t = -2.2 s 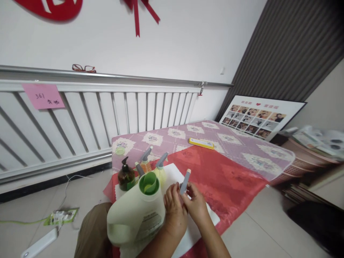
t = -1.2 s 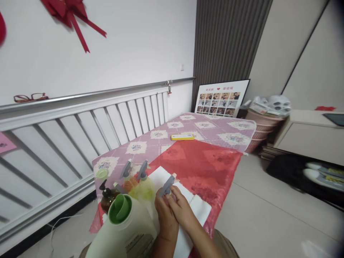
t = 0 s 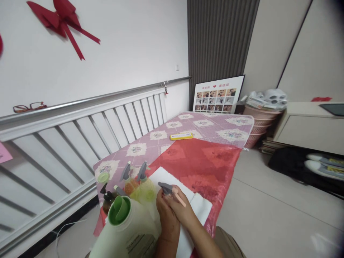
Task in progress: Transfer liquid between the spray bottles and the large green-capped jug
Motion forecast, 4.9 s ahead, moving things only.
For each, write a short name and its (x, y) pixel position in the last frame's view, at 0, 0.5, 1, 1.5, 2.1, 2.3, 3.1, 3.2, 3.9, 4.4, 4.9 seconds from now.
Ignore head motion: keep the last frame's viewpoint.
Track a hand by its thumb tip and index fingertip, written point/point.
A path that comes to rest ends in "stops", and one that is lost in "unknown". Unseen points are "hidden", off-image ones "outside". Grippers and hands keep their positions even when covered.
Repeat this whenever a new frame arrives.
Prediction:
right hand: (166, 195)/(166, 191) (163, 194)/(165, 187) (167, 195)/(164, 194) (167, 197)/(163, 196) (167, 197)/(163, 197) (166, 198)/(164, 196) (162, 197)/(165, 190) (164, 197)/(162, 191) (165, 195)/(163, 187) (166, 195)/(164, 184) (166, 196)/(167, 191)

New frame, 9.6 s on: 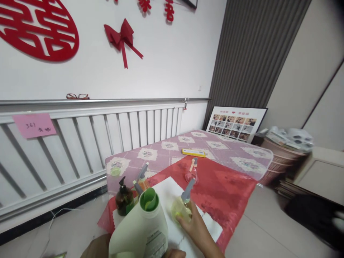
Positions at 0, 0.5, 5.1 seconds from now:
yellow spray bottle: (181, 209) (196, 244) (170, 205)
grey and white spray head with tube: (188, 190) (203, 211) (197, 208)
right hand: (179, 216)/(183, 198) (195, 255)/(193, 219) (169, 215)/(171, 192)

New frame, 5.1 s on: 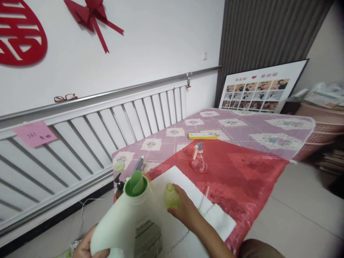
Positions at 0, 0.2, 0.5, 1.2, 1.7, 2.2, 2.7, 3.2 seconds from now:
large white jug with green spout: hidden (128, 222) (127, 219) (131, 218) (134, 223) (137, 223) (138, 221) (139, 220)
right hand: (171, 209)/(172, 184) (171, 210)/(173, 184) (172, 211)/(173, 185) (173, 211)/(175, 186) (175, 216)/(175, 188) stops

